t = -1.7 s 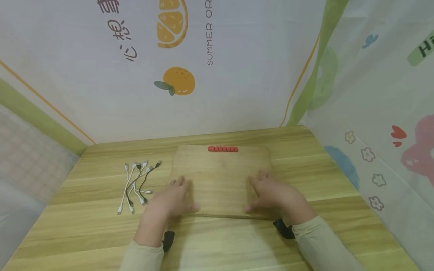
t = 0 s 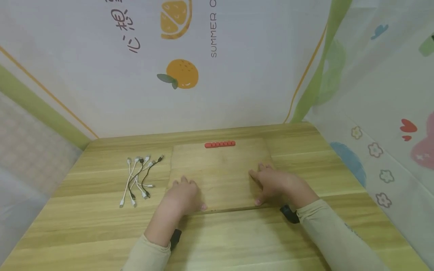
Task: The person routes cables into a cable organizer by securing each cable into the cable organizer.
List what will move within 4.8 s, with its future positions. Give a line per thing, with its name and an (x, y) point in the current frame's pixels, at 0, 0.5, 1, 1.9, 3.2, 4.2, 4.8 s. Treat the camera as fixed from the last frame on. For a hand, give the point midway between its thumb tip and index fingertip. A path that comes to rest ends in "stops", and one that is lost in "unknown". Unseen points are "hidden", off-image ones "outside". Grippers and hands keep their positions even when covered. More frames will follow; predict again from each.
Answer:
left hand: (195, 196) (195, 195) (180, 181) (153, 155) (154, 162) (152, 165) (151, 165)
right hand: (249, 187) (251, 188) (243, 191) (170, 200) (146, 211) (146, 214) (148, 220)

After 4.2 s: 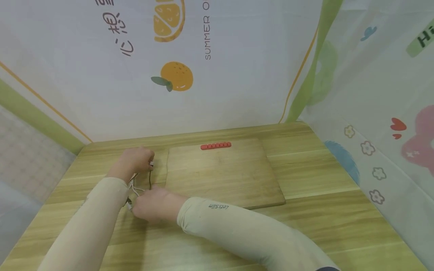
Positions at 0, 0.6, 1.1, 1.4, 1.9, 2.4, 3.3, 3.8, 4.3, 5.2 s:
short black cable: (150, 179) (150, 180) (149, 179) (150, 178) (155, 171) (170, 160) (197, 151) (206, 150) (209, 151) (211, 156)
left hand: (148, 168) (147, 168) (147, 167) (147, 163) (149, 152) (163, 140) (192, 130) (201, 130) (204, 130) (204, 138)
right hand: (142, 218) (144, 224) (143, 221) (140, 216) (152, 201) (168, 186) (193, 178) (201, 173) (209, 171) (213, 172)

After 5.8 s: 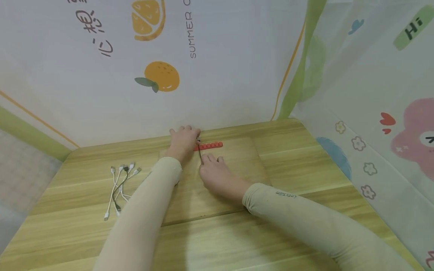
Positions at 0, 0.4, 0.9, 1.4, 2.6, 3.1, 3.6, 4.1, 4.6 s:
left hand: (196, 140) (196, 139) (196, 139) (195, 142) (173, 135) (141, 139) (129, 156) (122, 162) (121, 168)
right hand: (202, 176) (201, 175) (200, 176) (198, 183) (187, 178) (166, 185) (137, 206) (116, 216) (114, 212)

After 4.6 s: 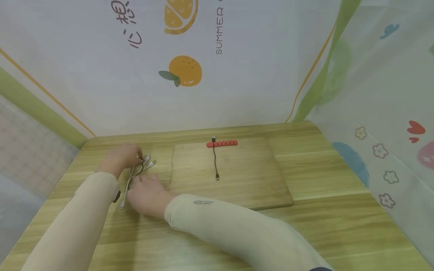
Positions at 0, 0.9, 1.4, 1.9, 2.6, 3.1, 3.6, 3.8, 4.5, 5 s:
short black cable: (137, 175) (139, 176) (139, 176) (140, 172) (150, 162) (159, 158) (168, 152) (172, 151) (194, 145) (210, 144)
left hand: (138, 159) (138, 162) (137, 162) (136, 155) (140, 148) (149, 142) (156, 135) (161, 133) (183, 127) (200, 126)
right hand: (132, 202) (128, 205) (126, 206) (133, 204) (155, 190) (164, 184) (175, 178) (180, 176) (199, 170) (214, 170)

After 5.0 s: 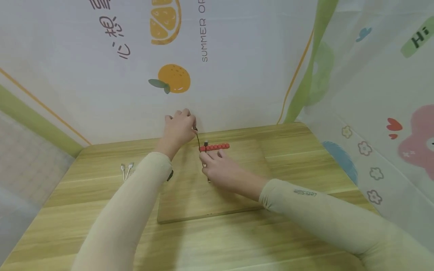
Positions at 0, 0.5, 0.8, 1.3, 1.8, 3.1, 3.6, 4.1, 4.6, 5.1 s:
short black cable: (199, 148) (211, 152) (212, 154) (212, 156) (212, 156) (208, 160) stops
left hand: (191, 131) (206, 137) (205, 139) (206, 141) (208, 142) (191, 134) (174, 136) (153, 147) (146, 167) (143, 171)
right hand: (204, 173) (214, 176) (215, 177) (213, 177) (214, 178) (207, 178) (196, 180) (177, 187) (149, 204) (121, 219)

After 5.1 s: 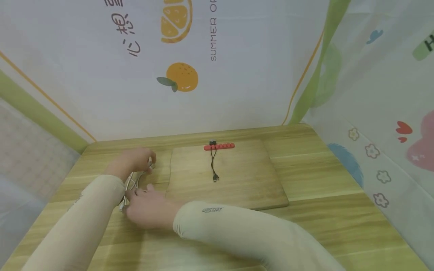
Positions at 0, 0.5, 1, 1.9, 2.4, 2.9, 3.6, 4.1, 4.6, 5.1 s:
short white cable: (134, 184) (135, 185) (137, 183) (140, 184) (140, 184) (139, 185) (140, 182) (141, 177) (153, 167) (166, 160)
left hand: (148, 169) (147, 169) (147, 169) (147, 171) (147, 170) (146, 171) (140, 165) (136, 159) (147, 149) (159, 140)
right hand: (128, 216) (127, 216) (127, 218) (128, 223) (129, 225) (129, 225) (136, 224) (146, 209) (159, 200) (171, 188)

